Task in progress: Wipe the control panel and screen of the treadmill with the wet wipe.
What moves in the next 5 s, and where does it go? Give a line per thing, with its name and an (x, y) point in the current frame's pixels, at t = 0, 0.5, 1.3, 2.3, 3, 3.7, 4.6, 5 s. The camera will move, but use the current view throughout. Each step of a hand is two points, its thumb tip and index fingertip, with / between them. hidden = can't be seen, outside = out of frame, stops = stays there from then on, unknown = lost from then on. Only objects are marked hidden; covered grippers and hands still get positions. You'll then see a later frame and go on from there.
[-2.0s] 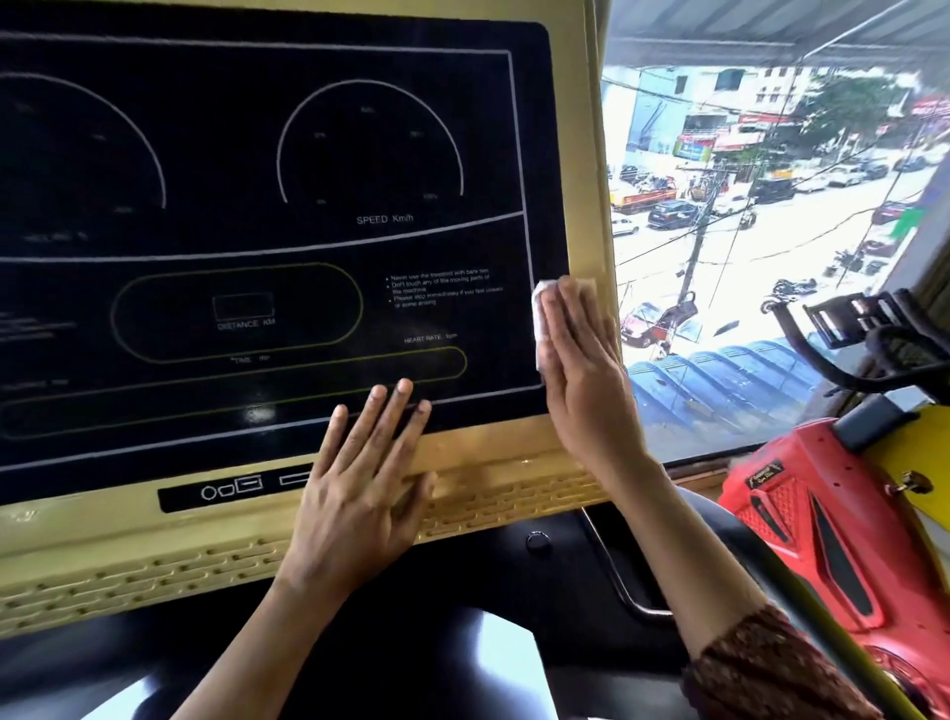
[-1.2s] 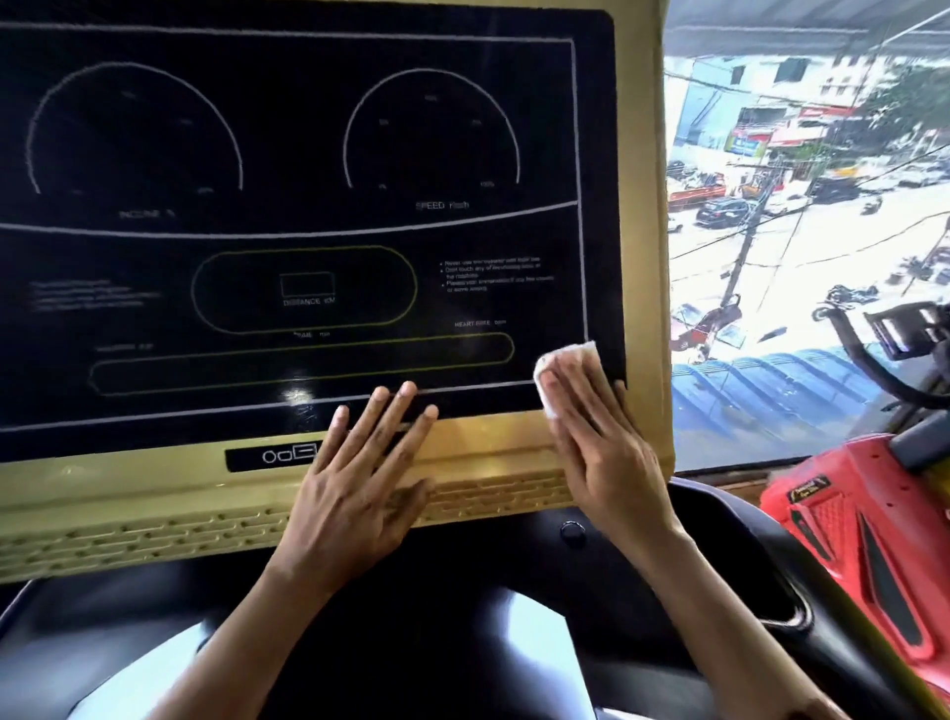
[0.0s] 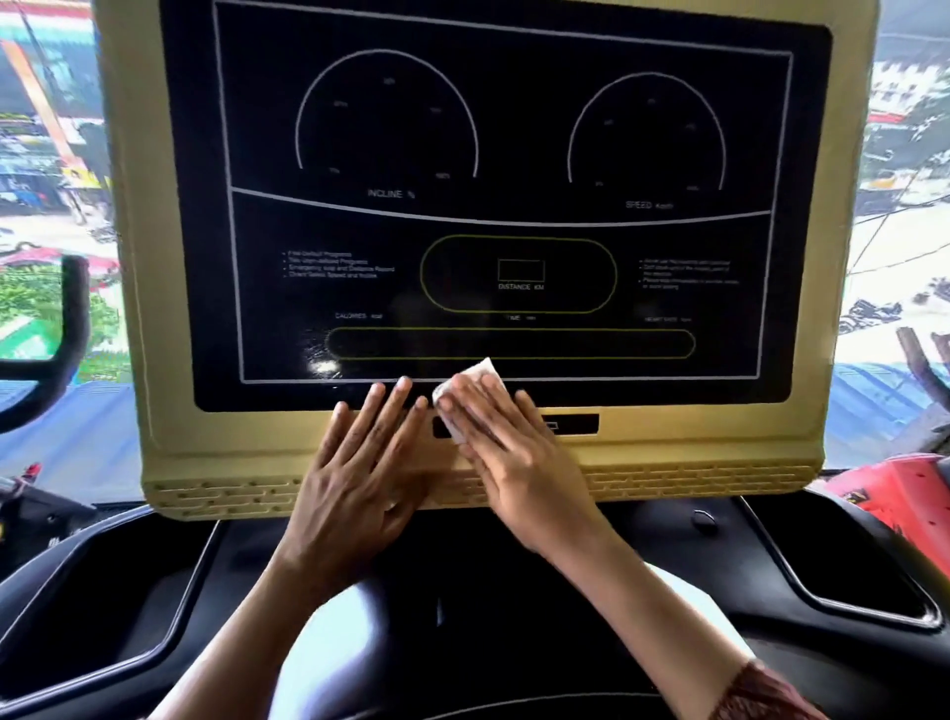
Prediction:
white wet wipe: (468, 390) (356, 353) (334, 339) (522, 305) (514, 330) (573, 367) (543, 199) (566, 270)
left hand: (426, 463)/(409, 390) (326, 454)/(290, 383) (280, 414)/(234, 340) (407, 394)/(385, 319) (409, 396)/(383, 324) (503, 376)/(488, 306) stops
right hand: (483, 434)/(459, 384) (370, 399)/(344, 350) (334, 396)/(318, 340) (504, 357)/(506, 302) (530, 375)/(519, 326) (582, 409)/(563, 364) (543, 237)/(533, 182) (568, 314)/(561, 259)

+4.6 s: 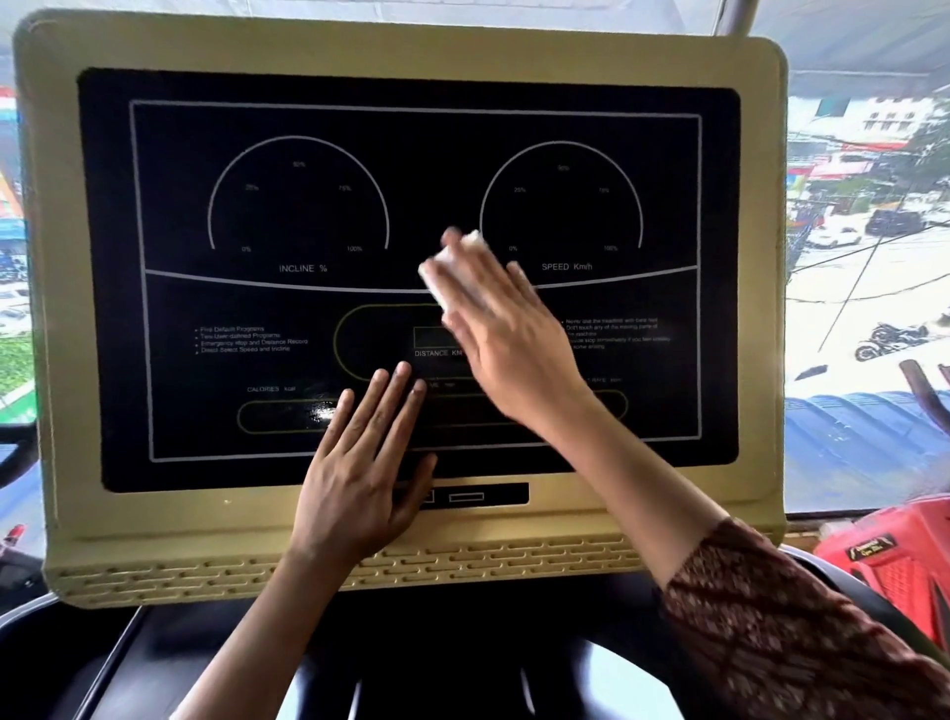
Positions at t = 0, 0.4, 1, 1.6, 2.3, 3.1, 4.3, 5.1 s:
white wet wipe: (457, 266) (487, 334) (453, 291) (539, 373) (669, 389) (548, 304) (762, 327) (692, 160)
left hand: (427, 446)/(410, 376) (429, 446)/(411, 376) (428, 446)/(411, 377) (495, 444)/(475, 373) (552, 453)/(531, 383) (535, 446)/(510, 376) (647, 432)/(624, 364) (627, 268)/(597, 198)
right hand: (459, 304)/(448, 249) (492, 378)/(480, 324) (464, 360)/(448, 306) (567, 416)/(544, 367) (654, 431)/(653, 373) (551, 348)/(532, 297) (744, 363)/(754, 307) (673, 195)/(669, 142)

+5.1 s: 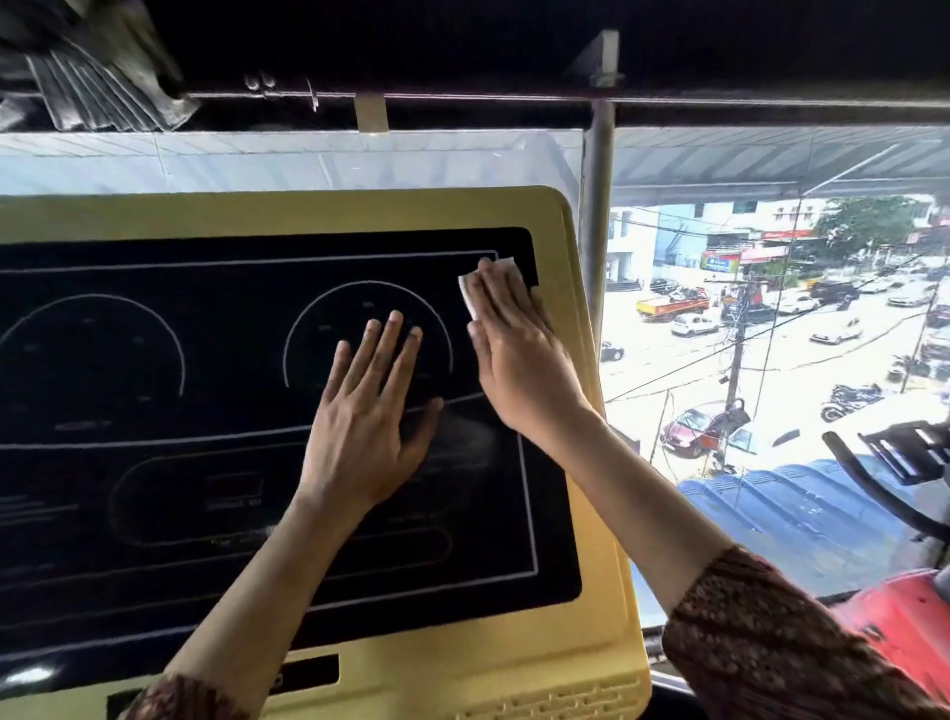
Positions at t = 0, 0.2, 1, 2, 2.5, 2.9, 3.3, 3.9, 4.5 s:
white wet wipe: (491, 286) (459, 269) (551, 275) (526, 260) (459, 231) (421, 333) (366, 258) (321, 379) (292, 348)
left hand: (436, 392)/(406, 326) (434, 392)/(406, 327) (432, 378)/(406, 316) (398, 335)/(369, 276) (399, 334)/(370, 278) (355, 369)/(335, 306) (281, 368)/(259, 304) (243, 430)/(225, 357) (196, 500)/(171, 423)
right hand: (478, 318)/(471, 271) (460, 294)/(443, 252) (542, 300)/(536, 251) (514, 288)/(514, 238) (434, 269)/(429, 216) (382, 387)/(389, 326) (340, 300)/(346, 246) (327, 430)/(327, 365) (272, 406)/(282, 345)

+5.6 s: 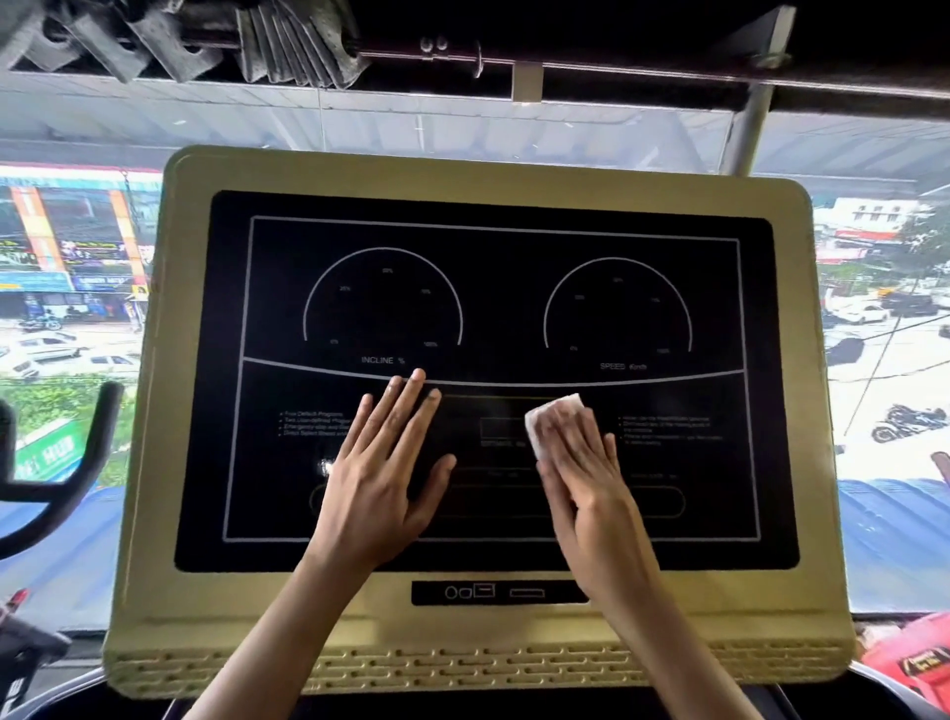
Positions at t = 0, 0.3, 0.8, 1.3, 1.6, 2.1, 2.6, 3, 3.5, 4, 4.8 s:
white wet wipe: (557, 423) (421, 507) (375, 444) (402, 394) (276, 460) (229, 384) (202, 297) (166, 197) (238, 299) (245, 245) (320, 380)
left hand: (448, 447)/(427, 386) (374, 469)/(350, 402) (336, 489)/(316, 419) (326, 494)/(311, 426) (221, 488)/(200, 419) (189, 483)/(169, 415) (208, 420)/(179, 352) (207, 313)/(167, 240) (213, 329)/(186, 265) (213, 331)/(186, 269) (261, 414)/(235, 347)
right hand: (542, 466)/(546, 414) (434, 542)/(413, 491) (384, 493)/(363, 442) (384, 438)/(387, 388) (276, 505)/(259, 460) (236, 403)/(233, 362) (194, 338)/(196, 297) (162, 212)/(135, 168) (251, 341)/(224, 297) (249, 285)/(235, 241) (331, 424)/(317, 378)

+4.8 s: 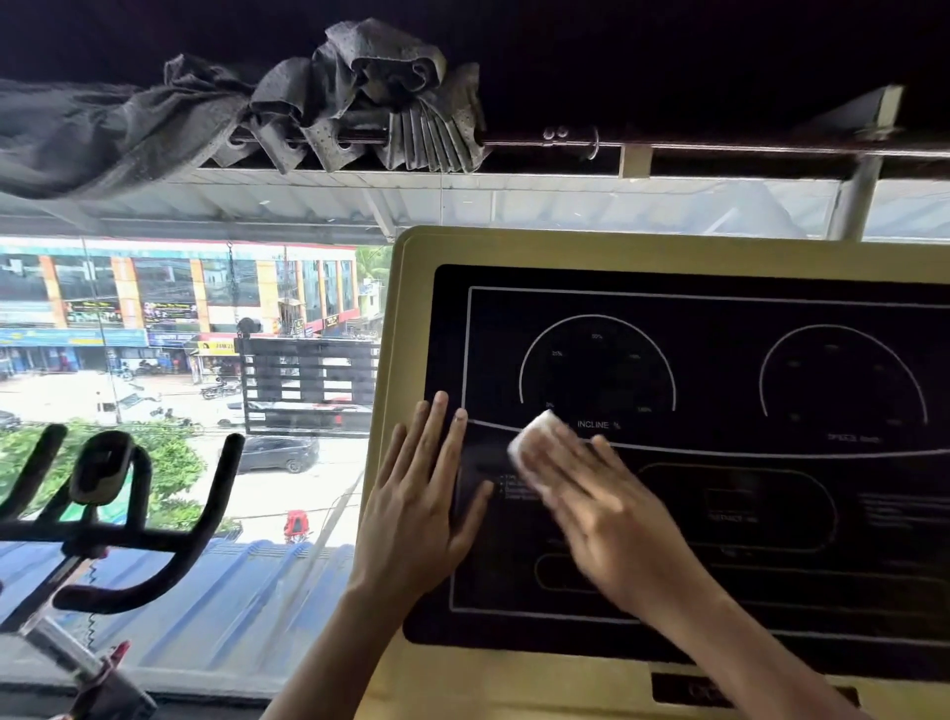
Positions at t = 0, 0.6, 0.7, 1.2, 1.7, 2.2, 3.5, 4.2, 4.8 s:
white wet wipe: (539, 442) (547, 395) (547, 367) (653, 397) (698, 478) (807, 402) (893, 311) (895, 280) (829, 293)
left hand: (485, 475)/(455, 407) (513, 468)/(486, 403) (535, 463)/(508, 396) (568, 466)/(539, 398) (605, 489)/(574, 419) (714, 484)/(669, 414) (819, 438)/(770, 369) (828, 378)/(774, 313) (814, 370)/(763, 312)
right hand: (554, 489)/(533, 440) (552, 443)/(531, 394) (568, 390)/(546, 346) (650, 446)/(638, 394) (721, 523)/(698, 463) (801, 449)/(788, 397) (862, 352)/(847, 304) (872, 309)/(868, 260) (827, 327)/(803, 281)

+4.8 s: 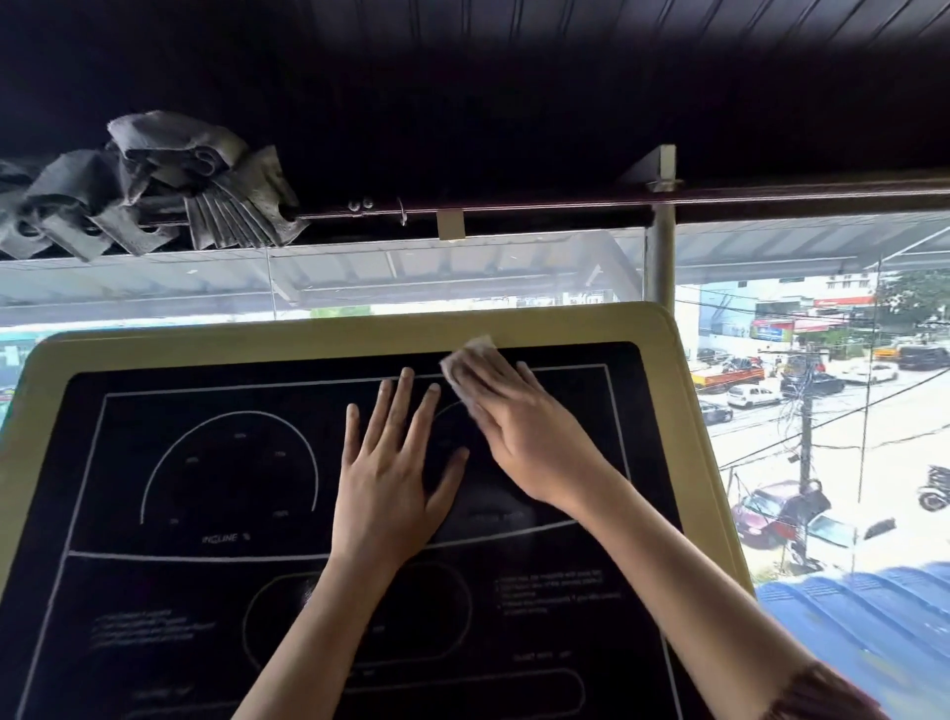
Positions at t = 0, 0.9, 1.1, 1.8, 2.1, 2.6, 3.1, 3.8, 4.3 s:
white wet wipe: (472, 365) (439, 430) (327, 476) (217, 372) (319, 313) (377, 358) (347, 436) (384, 323) (360, 381)
left hand: (461, 446)/(428, 387) (281, 489)/(270, 430) (228, 498)/(214, 437) (218, 510)/(206, 441) (199, 465)/(187, 404) (253, 474)/(239, 405) (252, 475)/(239, 414) (325, 448)/(299, 387) (341, 471)/(318, 409)
right hand: (470, 400)/(452, 355) (419, 480)/(431, 424) (307, 528)/(307, 465) (215, 400)/(208, 350) (307, 332)/(321, 286) (356, 383)/(368, 331) (336, 493)/(335, 436) (373, 344)/(368, 295) (365, 418)/(354, 367)

